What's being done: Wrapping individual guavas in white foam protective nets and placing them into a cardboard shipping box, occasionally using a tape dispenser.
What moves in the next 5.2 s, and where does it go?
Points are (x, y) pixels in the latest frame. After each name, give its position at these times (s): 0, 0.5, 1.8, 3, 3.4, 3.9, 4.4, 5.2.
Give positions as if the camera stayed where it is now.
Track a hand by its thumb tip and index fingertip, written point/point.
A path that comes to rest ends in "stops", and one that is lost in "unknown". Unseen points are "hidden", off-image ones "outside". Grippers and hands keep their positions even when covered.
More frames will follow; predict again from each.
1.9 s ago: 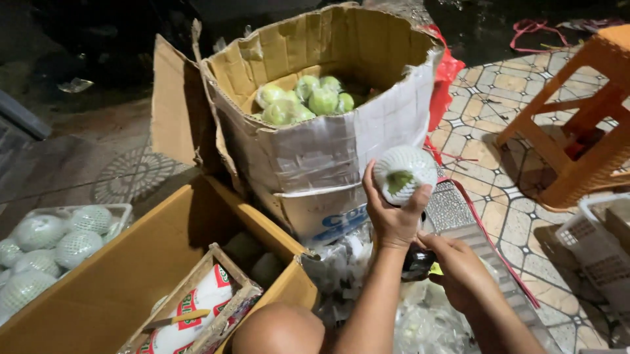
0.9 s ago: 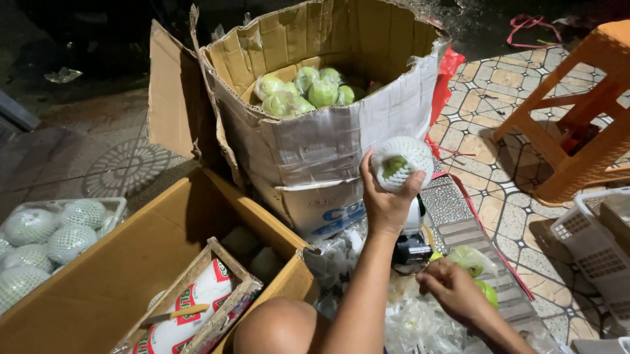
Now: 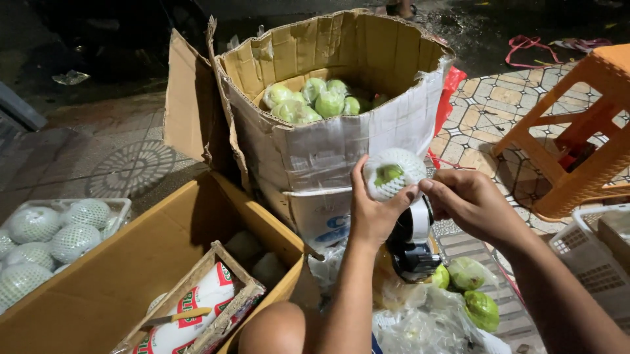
guava in white foam net: (395, 175) (391, 176) (361, 170) (379, 170) (374, 175) (401, 185) (396, 182) (392, 180)
left hand: (414, 189)/(370, 156) (414, 198)/(369, 155) (340, 164)/(340, 157) (358, 172)/(355, 167) (347, 174)/(371, 172) (386, 197)/(379, 180) (387, 191)/(375, 179) (389, 193)/(374, 169)
right hand: (423, 184)/(439, 211) (407, 175)/(417, 207) (366, 171)/(399, 183) (415, 168)/(399, 159) (458, 218)/(447, 229) (422, 245)/(414, 252) (434, 293)/(420, 303) (447, 238)/(448, 264)

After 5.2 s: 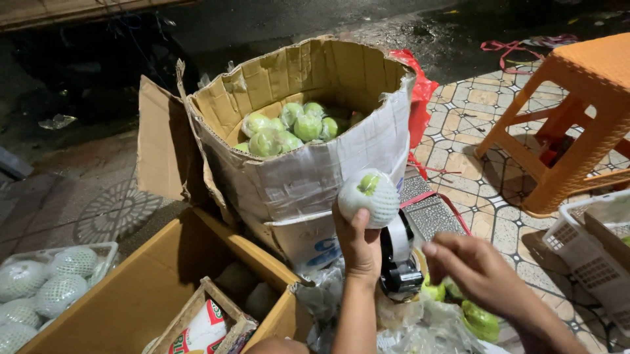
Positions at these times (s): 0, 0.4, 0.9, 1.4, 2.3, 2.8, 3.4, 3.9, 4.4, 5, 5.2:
left hand: (366, 213)/(352, 189) (370, 208)/(345, 184) (370, 207)/(348, 183) (378, 213)/(347, 180) (380, 197)/(346, 185) (365, 194)/(342, 182) (343, 194)/(352, 179) (393, 224)/(361, 182) (402, 215)/(351, 200) (389, 210)/(344, 201) (390, 207)/(346, 198)
right hand: (427, 251)/(431, 277) (400, 213)/(418, 236) (400, 186)/(424, 220) (408, 175)/(430, 210) (385, 196)/(395, 227) (393, 213)/(400, 231) (392, 214)/(411, 226) (405, 257)/(400, 274) (405, 259)/(401, 272) (411, 307)/(407, 320) (410, 299)/(415, 313)

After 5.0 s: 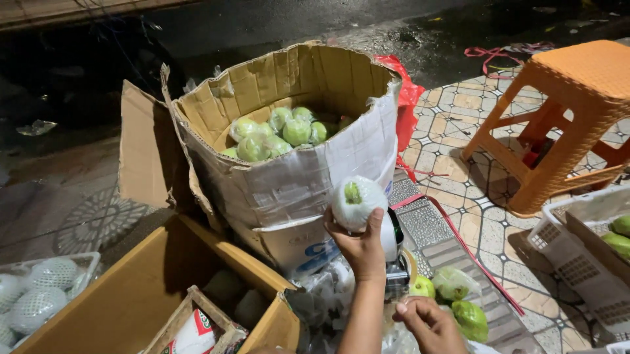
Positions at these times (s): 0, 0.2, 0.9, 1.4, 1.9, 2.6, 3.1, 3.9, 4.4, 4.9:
left hand: (377, 212)/(333, 204) (378, 209)/(335, 201) (388, 215)/(340, 187) (393, 215)/(338, 184) (366, 197)/(338, 192) (360, 193)/(331, 193) (343, 202)/(338, 194) (339, 203)/(348, 191) (372, 216)/(335, 181) (365, 219)/(343, 183)
right hand: (401, 307)/(398, 320) (401, 299)/(406, 313) (387, 204)/(397, 230) (385, 201)/(392, 224) (375, 213)/(385, 234) (373, 217)/(378, 235) (366, 217)/(400, 234) (388, 224)/(386, 215) (395, 227)/(382, 200) (395, 228)/(381, 199)

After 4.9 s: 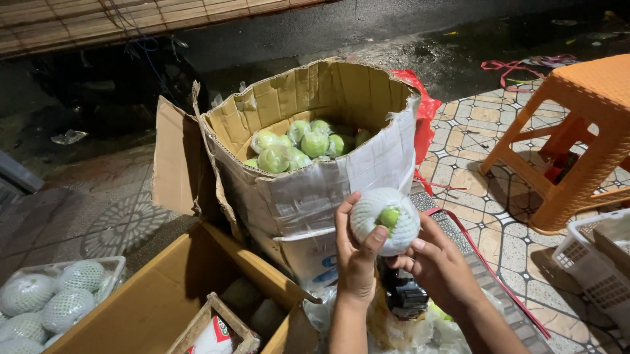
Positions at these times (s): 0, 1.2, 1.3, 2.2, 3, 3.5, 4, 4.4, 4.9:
guava in white foam net: (385, 221) (383, 223) (383, 223) (398, 212) (381, 211) (385, 209) (382, 207) (400, 209) (393, 209)
left hand: (382, 232)/(360, 196) (370, 233)/(369, 202) (376, 238)/(366, 206) (419, 232)/(370, 210) (397, 221)/(358, 210) (403, 219)/(359, 209) (397, 214)/(356, 202) (422, 229)/(362, 191) (415, 230)/(361, 193)
right hand: (411, 242)/(397, 213) (441, 244)/(452, 209) (441, 246)/(440, 230) (401, 280)/(414, 301) (428, 300)/(415, 308) (406, 338)/outside (413, 339)/(417, 350) (449, 260)/(447, 289) (436, 204)/(455, 230)

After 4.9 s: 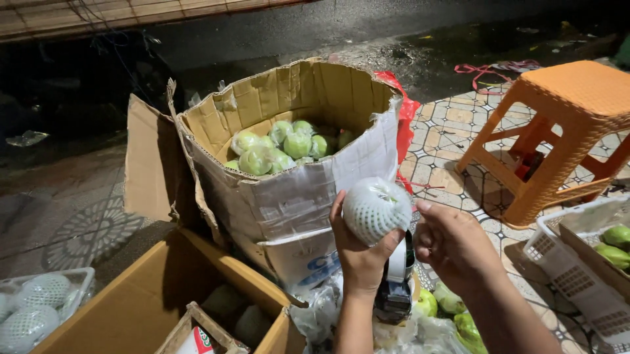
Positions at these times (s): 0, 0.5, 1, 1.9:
guava in white foam net: (377, 210) (374, 212) (359, 220) (364, 227)
left hand: (399, 230)/(345, 194) (390, 234)/(347, 191) (358, 213)/(340, 203) (336, 208)/(359, 203)
right hand: (418, 204)/(437, 229) (394, 211)/(419, 243) (386, 230)/(394, 259) (384, 243)/(395, 253)

